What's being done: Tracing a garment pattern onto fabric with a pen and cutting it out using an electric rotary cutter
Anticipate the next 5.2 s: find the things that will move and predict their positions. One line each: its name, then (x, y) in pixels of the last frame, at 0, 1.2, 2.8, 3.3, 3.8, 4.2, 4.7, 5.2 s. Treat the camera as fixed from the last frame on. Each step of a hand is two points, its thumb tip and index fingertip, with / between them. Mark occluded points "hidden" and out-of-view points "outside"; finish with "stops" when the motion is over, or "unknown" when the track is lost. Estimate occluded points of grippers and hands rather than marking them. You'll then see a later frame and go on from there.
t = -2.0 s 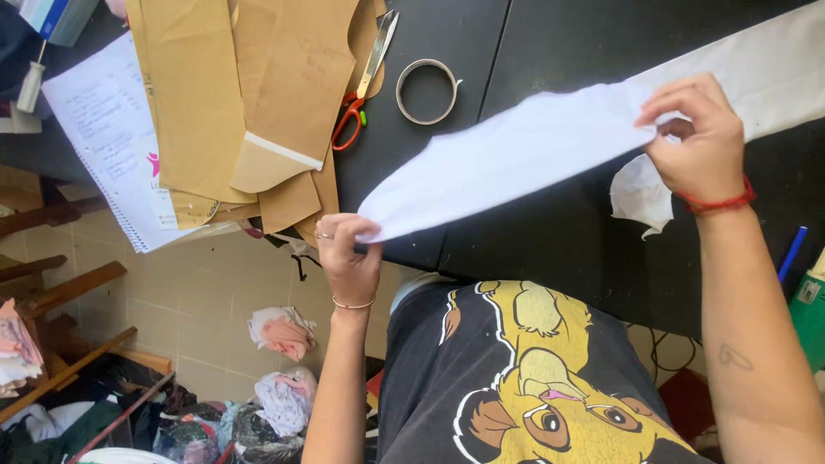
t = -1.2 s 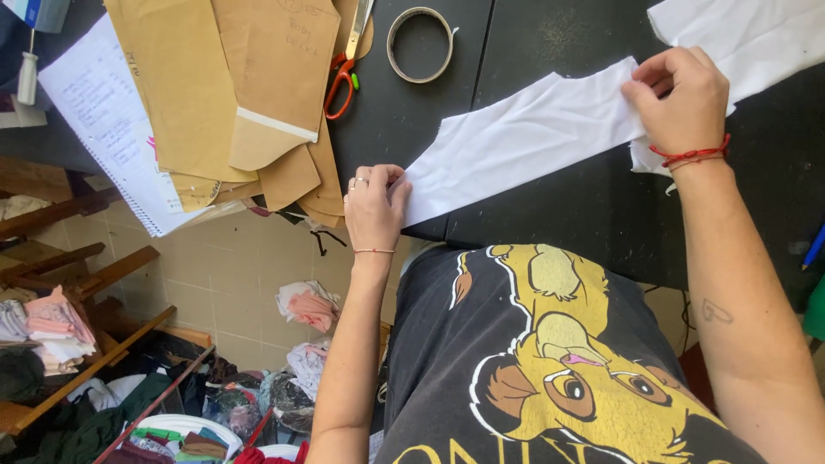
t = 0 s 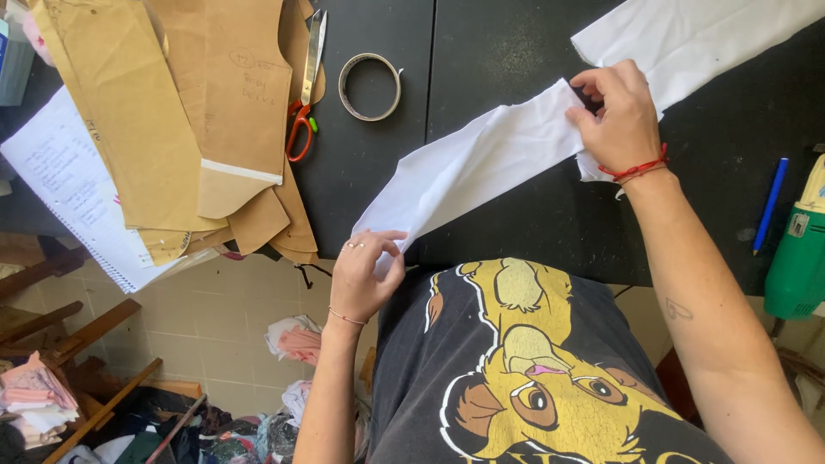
cut white fabric piece: (474, 165) (435, 141) (524, 173) (539, 160) (543, 148) stops
masking tape roll: (370, 88) (370, 88) (370, 88) (370, 88) (372, 85) (492, 104) (557, 206) (564, 209)
blue pen: (771, 206) (771, 206) (771, 206) outside (730, 27) hidden hidden hidden
left hand: (398, 253)/(395, 256) (348, 206)/(341, 218) (424, 170)/(419, 164) (498, 124)/(487, 113) (445, 91)/(443, 92) (506, 103)/(490, 126) (575, 213)/(563, 222) (579, 222)/(570, 227)
right hand: (580, 109)/(571, 88) (543, 77)/(567, 59) (730, 180)/(754, 176) (721, 179)/(727, 174) (604, 82)/(618, 65) outside/(760, 112) (602, 162)/(638, 202) (602, 157)/(628, 197)

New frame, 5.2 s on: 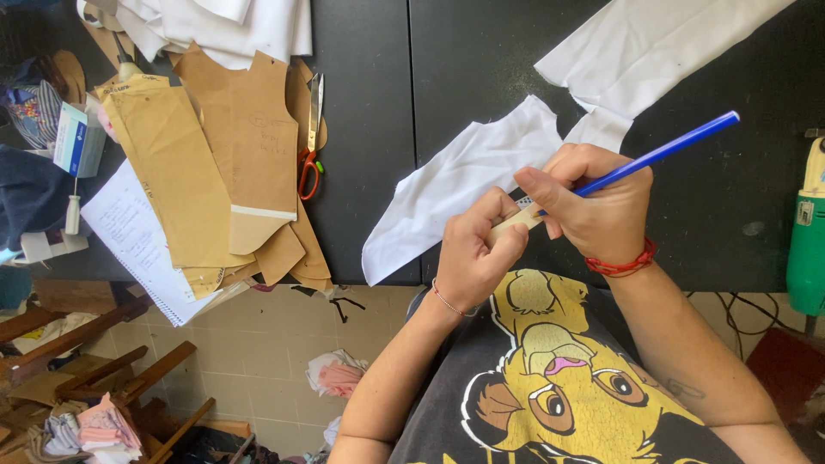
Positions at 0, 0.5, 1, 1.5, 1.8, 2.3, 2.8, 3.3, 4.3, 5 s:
cut white fabric piece: (454, 183) (454, 183) (454, 183) (454, 183) (454, 183) (461, 179) outside (211, 4) stops
long white fabric strip: (657, 49) (657, 49) (657, 49) (657, 49) (657, 49) (657, 49) (657, 49) (657, 49) (657, 49) outside
masking tape roll: (516, 219) (505, 196) (468, 189) (398, 171) (343, 147) (361, 117) stops
blue pen: (641, 164) (621, 206) (555, 228) (574, 212) (529, 148) (569, 141) (552, 209) (537, 234) (644, 230) (749, 207)
left hand: (519, 228)/(515, 234) (496, 208)/(497, 218) (492, 194)/(492, 162) (405, 168)/(406, 162) (371, 155)/(360, 127) (446, 192)/(435, 188) outside (235, 35)/outside (436, 122)/(445, 111) (572, 134)/(578, 128)
right hand: (520, 170)/(548, 201) (550, 161)/(541, 151) (512, 181)/(513, 185) (530, 161)/(531, 164) (527, 140)/(532, 139) (556, 133)/(562, 142) (523, 191)/(522, 180) (512, 221)/(511, 208) (625, 205)/(599, 232) outside

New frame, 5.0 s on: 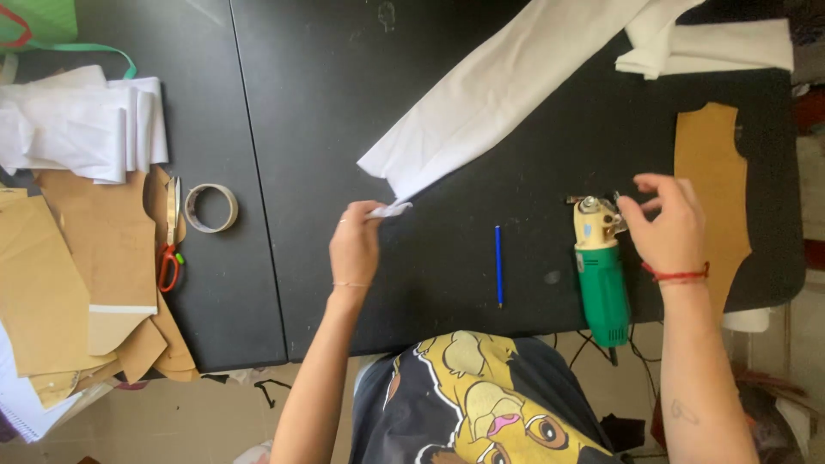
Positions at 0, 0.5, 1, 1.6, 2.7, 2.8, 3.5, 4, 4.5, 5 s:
long white fabric strip: (516, 80) (488, 127) (431, 190) (437, 191) (437, 191) (483, 150) (485, 146) (517, 120) (535, 110) (512, 125)
blue pen: (499, 266) (499, 266) (474, 280) (517, 254) (216, 240) (176, 241) (213, 221) (407, 73) (518, 9) outside
tan paper sleeve pattern: (45, 284) (45, 284) (45, 284) (50, 284) (342, 201) (340, 191) (291, 145) stops
left hand: (375, 215)/(379, 210) (210, 323)/(231, 313) (200, 365)/(208, 348) (60, 361)/(14, 380) (307, 321)/(304, 318) (264, 326)/(254, 324) (299, 303)/(287, 301) (371, 187)/(372, 173) (386, 154)/(382, 151) (380, 147)/(375, 154)
right hand: (624, 198)/(634, 181) (627, 81)/(620, 64) (513, 226)/(541, 235) (545, 239)/(558, 247) (350, 225)/(353, 209) (349, 213)/(344, 201) (308, 223)/(329, 246) (474, 141)/(465, 129) (507, 99)/(543, 123) (510, 72)/(525, 80)

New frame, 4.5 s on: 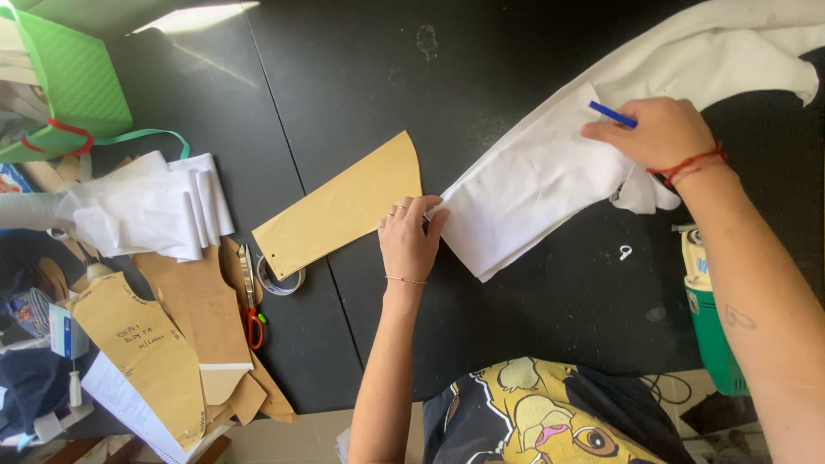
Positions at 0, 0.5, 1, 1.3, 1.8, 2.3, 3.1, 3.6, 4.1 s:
long white fabric strip: (612, 103) (585, 131) (646, 98) (646, 101) (623, 201) (577, 215) (500, 282) stops
blue pen: (615, 116) (604, 80) (777, 65) (750, 90) (677, 236) (570, 170) (489, 299) (442, 369) hidden
tan paper sleeve pattern: (342, 206) (342, 206) (342, 206) (342, 206) (342, 206) (342, 206) (339, 206) (431, 231) (475, 243)
left hand: (443, 212)/(438, 207) (436, 204)/(431, 211) (488, 263)/(474, 258) (469, 244)/(464, 238) (413, 316)/(400, 314) (489, 266)/(484, 247) (328, 258)/(336, 202) (391, 269)/(409, 239) (447, 292)/(447, 271)
right hand: (583, 130)/(632, 150) (583, 91)/(604, 98) (769, 99)/(760, 83) (757, 84)/(755, 84) (671, 230)/(678, 216) (611, 144)/(613, 145) (529, 264)/(547, 264) (561, 232)/(528, 228) (527, 212)/(547, 197)

